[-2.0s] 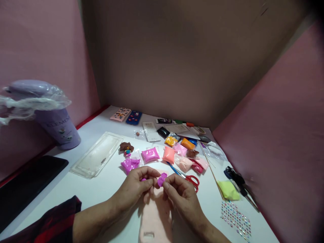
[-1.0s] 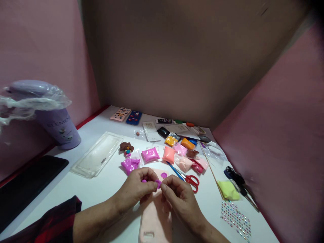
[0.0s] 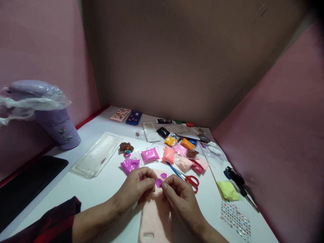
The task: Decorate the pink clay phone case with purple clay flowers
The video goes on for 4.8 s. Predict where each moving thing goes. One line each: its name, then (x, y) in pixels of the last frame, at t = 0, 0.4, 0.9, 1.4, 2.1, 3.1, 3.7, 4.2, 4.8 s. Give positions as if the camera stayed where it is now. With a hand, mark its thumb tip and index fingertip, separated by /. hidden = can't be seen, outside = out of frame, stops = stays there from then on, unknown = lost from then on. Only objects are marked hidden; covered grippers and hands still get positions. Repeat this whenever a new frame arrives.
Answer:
purple clay piece: (159, 183) (159, 183) (159, 183) (160, 181) (160, 181) (160, 181) (156, 178) stops
right hand: (162, 182)/(164, 191) (161, 183)/(164, 193) (161, 182)/(164, 193) (163, 181)/(164, 191) (162, 179)/(165, 189) (163, 177)/(168, 188) (166, 174)/(169, 185) (166, 173)/(169, 185) (167, 171)/(169, 184)

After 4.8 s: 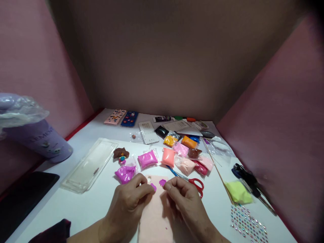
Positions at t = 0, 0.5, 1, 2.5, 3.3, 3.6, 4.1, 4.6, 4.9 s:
purple clay piece: (153, 187) (154, 187) (153, 189) (152, 191) stops
left hand: (150, 191)/(155, 196) (150, 191)/(154, 199) (146, 190)/(153, 191) (146, 190)/(148, 197) (147, 188)/(146, 195) (148, 189)/(146, 199) (150, 189)/(147, 196) stops
right hand: (164, 181)/(168, 195) (164, 182)/(168, 195) (165, 183)/(167, 196) (161, 199)/(157, 201) stops

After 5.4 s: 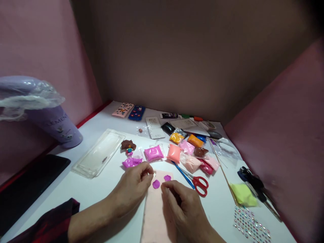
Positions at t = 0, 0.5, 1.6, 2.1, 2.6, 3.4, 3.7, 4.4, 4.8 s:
left hand: (150, 173)/(151, 179) (151, 181)/(151, 187) (154, 181)/(152, 187) (153, 182)/(151, 189) (155, 184)/(152, 188) (154, 186)/(152, 192) (154, 187)/(156, 191) (158, 181)/(155, 183) (162, 185)/(158, 187)
right hand: (167, 188)/(163, 193) (167, 189)/(162, 194) (167, 189)/(162, 194) (167, 190)/(162, 195) (167, 189)/(162, 193) (168, 190)/(162, 193) (169, 189)/(162, 194) (167, 190)/(162, 195) (161, 193)/(159, 195)

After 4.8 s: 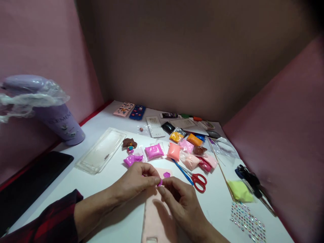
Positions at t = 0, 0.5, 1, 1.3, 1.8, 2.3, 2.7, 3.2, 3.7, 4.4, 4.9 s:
purple clay piece: (160, 182) (162, 180) (161, 183) (160, 184) (159, 184) (159, 185) (159, 184) (158, 184) (155, 178) stops
red-handled scissors: (194, 178) (194, 178) (194, 178) (194, 178) (194, 178) (194, 178) (195, 179) (202, 183) (181, 187) (176, 193) (175, 194)
left hand: (162, 180)/(159, 182) (164, 181)/(159, 182) (162, 183)/(159, 185) (159, 185)/(156, 188) (160, 186)/(158, 187) (161, 186)/(158, 185) (161, 184)/(158, 184) (160, 185)/(158, 183) (157, 178)/(157, 177) (156, 180)/(157, 179) (156, 181)/(158, 180)
right hand: (161, 187)/(160, 190) (164, 183)/(166, 194) (164, 183)/(165, 193) (162, 188)/(162, 194) (162, 187)/(162, 194) (171, 180)/(168, 184) (205, 184)/(201, 185) (211, 191)/(201, 183) (187, 197)/(181, 189) (184, 207)/(178, 201) (185, 209)/(177, 203)

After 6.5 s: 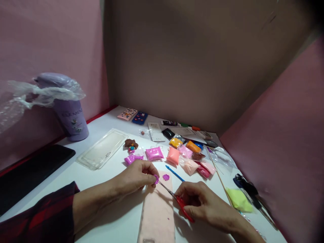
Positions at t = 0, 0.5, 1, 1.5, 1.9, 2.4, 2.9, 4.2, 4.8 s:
left hand: (160, 180)/(158, 179) (159, 183)/(160, 177) (158, 185)/(160, 178) (159, 184)/(160, 177) (161, 179)/(158, 180) (159, 178)/(156, 178) (158, 178)/(154, 179) (161, 184)/(154, 187) (161, 183)/(154, 185)
right hand: (185, 211)/(180, 206) (185, 214)/(180, 209) (185, 214)/(178, 210) (185, 211)/(178, 209) (186, 206)/(179, 202) (185, 205)/(178, 201) (186, 211)/(181, 206) (183, 212)/(180, 209) (186, 213)/(181, 209)

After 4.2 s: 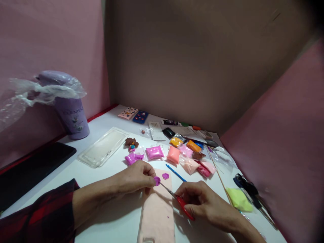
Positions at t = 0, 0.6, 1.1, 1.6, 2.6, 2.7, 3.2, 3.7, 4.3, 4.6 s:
purple clay piece: (157, 181) (157, 180) (158, 183) (157, 185) (158, 185) (158, 185) (158, 189) (157, 192) stops
red-handled scissors: (178, 198) (180, 199) (180, 199) (180, 200) (181, 199) (181, 199) (180, 202) stops
left hand: (161, 183)/(154, 185) (161, 181)/(155, 183) (158, 186)/(154, 186) (155, 188)/(154, 188) (155, 188)/(154, 188) (155, 188)/(154, 188) (154, 192)/(154, 192) (154, 195)/(154, 194) stops
right hand: (183, 210)/(180, 207) (186, 211)/(181, 207) (187, 212)/(181, 207) (187, 214)/(180, 209) (188, 214)/(182, 207) (188, 214)/(182, 207) (191, 217)/(183, 212) (193, 219)/(183, 214) stops

